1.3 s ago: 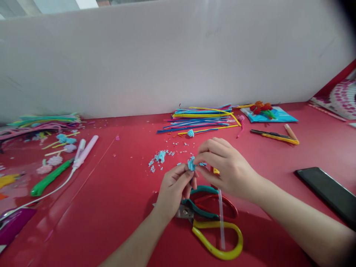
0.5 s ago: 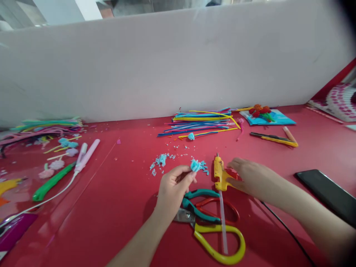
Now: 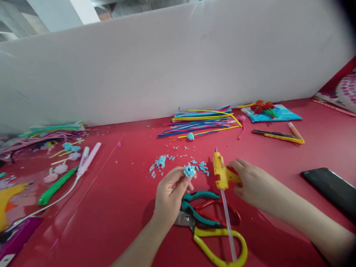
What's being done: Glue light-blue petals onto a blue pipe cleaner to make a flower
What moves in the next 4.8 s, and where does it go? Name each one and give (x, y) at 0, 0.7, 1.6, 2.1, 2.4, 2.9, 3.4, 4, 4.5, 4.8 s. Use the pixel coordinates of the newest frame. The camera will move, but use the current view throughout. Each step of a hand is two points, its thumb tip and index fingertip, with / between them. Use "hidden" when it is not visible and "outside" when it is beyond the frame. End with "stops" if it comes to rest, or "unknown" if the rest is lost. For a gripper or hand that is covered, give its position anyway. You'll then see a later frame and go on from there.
light-blue flower on a blue pipe cleaner: (189, 172) (208, 185) (209, 186) (187, 167) (187, 167) (187, 166) (186, 166) (182, 164) (179, 162) (178, 162)
yellow hot glue gun: (220, 171) (251, 199) (266, 206) (228, 200) (227, 199) (227, 197) (227, 197) (227, 193) (221, 172) (220, 175)
left hand: (189, 176)/(194, 180) (208, 193)/(211, 201) (208, 193)/(211, 200) (188, 175)/(189, 181) (187, 174)/(191, 180) (188, 175)/(190, 181) (188, 175)/(189, 181) (183, 171)/(186, 176) (181, 169)/(185, 173) (180, 168)/(184, 173)
right hand: (241, 184)/(229, 172) (226, 191)/(229, 190) (228, 195)/(234, 191) (219, 203)/(230, 208) (217, 201)/(229, 206) (216, 201)/(228, 206) (215, 200)/(225, 205) (216, 197)/(226, 203) (236, 178)/(233, 170) (199, 171)/(197, 171)

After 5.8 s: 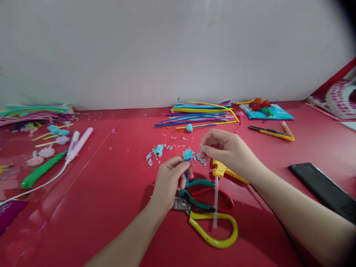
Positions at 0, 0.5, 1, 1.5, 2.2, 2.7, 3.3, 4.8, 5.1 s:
small light-blue petal: (201, 149) (193, 154) (192, 154) hidden hidden hidden hidden hidden hidden
right hand: (205, 152)/(204, 151) (198, 154)/(197, 157) (199, 156)/(195, 159) (197, 155)/(195, 158) (195, 161)/(191, 158) (196, 160)/(191, 158) (195, 162)/(189, 158) (216, 145)/(210, 143) (223, 158)/(220, 158)

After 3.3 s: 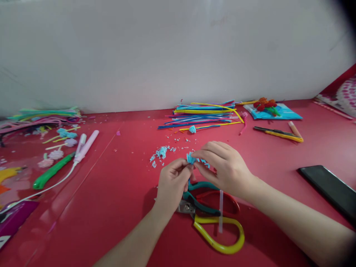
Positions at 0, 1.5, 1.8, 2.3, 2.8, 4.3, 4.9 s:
light-blue flower on a blue pipe cleaner: (190, 159) (191, 156) (192, 156) (211, 173) (211, 173) (187, 153) (188, 154)
yellow hot glue gun: (221, 171) (221, 171) (221, 171) (221, 171) (221, 171) (231, 176) (230, 178)
left hand: (193, 165)/(193, 175) (191, 163)/(194, 170) (192, 164)/(197, 170) (209, 180)/(211, 189) (207, 180)/(211, 192) (190, 161)/(193, 166) (191, 162)/(194, 168)
right hand: (199, 165)/(193, 161) (221, 148)/(215, 146) (227, 161)/(224, 160) (222, 183)/(218, 176) (223, 183)/(219, 180) (219, 188)/(223, 190) (218, 187)/(226, 191)

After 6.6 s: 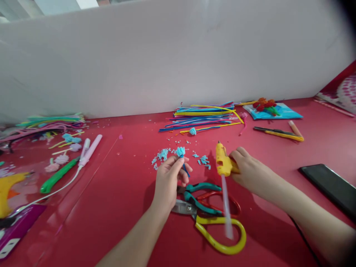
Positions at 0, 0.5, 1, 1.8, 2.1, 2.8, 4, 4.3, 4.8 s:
light-blue flower on a blue pipe cleaner: (180, 154) (181, 153) (182, 153) (187, 155) (189, 156) (194, 161) (191, 159) stops
yellow hot glue gun: (223, 161) hidden hidden (216, 169) stops
left hand: (184, 159)/(188, 162) (185, 159)/(189, 162) (185, 159)/(191, 160) (189, 162)/(194, 164) (191, 164)/(195, 167) (196, 169)/(201, 171) (194, 167)/(199, 168) (194, 167)/(196, 172) (194, 166)/(196, 173)
right hand: (234, 170)/(231, 165) (207, 161)/(207, 163) (201, 164)/(197, 165) (196, 160)/(198, 163) (198, 160)/(199, 161) (202, 157)/(201, 160) (200, 164)/(196, 160) stops

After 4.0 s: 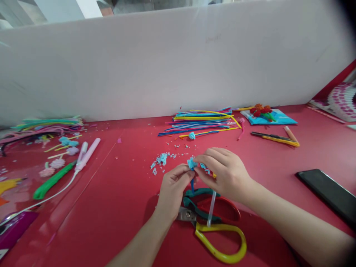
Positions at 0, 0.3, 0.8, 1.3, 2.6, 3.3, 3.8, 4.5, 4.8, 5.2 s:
yellow hot glue gun: (215, 175) (215, 175) (215, 175) (215, 175) (237, 160) (238, 187) (234, 187) (237, 189) stops
left hand: (194, 172)/(199, 173) (194, 172)/(196, 177) (194, 171)/(196, 178) (191, 173)/(196, 178) (193, 169)/(197, 172) (197, 173)/(201, 182) stops
right hand: (201, 169)/(196, 165) (201, 169)/(196, 165) (199, 168)/(196, 166) (215, 160)/(222, 174) (234, 170)/(233, 168) (229, 198)/(231, 204) (227, 198)/(231, 205) (229, 198)/(236, 208) (226, 199)/(232, 205) (225, 199)/(234, 206)

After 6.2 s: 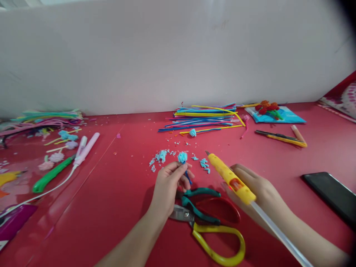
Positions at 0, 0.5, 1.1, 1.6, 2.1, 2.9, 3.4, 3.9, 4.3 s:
light-blue flower on a blue pipe cleaner: (182, 159) (182, 158) (187, 161) (194, 165) (196, 169) (195, 169) (195, 167) stops
yellow hot glue gun: (230, 178) (226, 178) (222, 184) (222, 184) (222, 184) (222, 184) (222, 184) hidden hidden
left hand: (187, 165)/(191, 169) (186, 165)/(190, 168) (191, 168)/(196, 173) (197, 174)/(200, 180) (201, 177)/(203, 184) (201, 177)/(203, 185) (200, 176)/(201, 186) (199, 174)/(200, 186) (198, 174)/(199, 188)
right hand: (228, 186)/(232, 188) (228, 174)/(228, 173) (209, 167)/(205, 167) (206, 165)/(204, 168) (204, 167)/(202, 170) (205, 167)/(205, 171) (206, 167)/(204, 168) (205, 170)/(203, 173) (208, 168)/(206, 173)

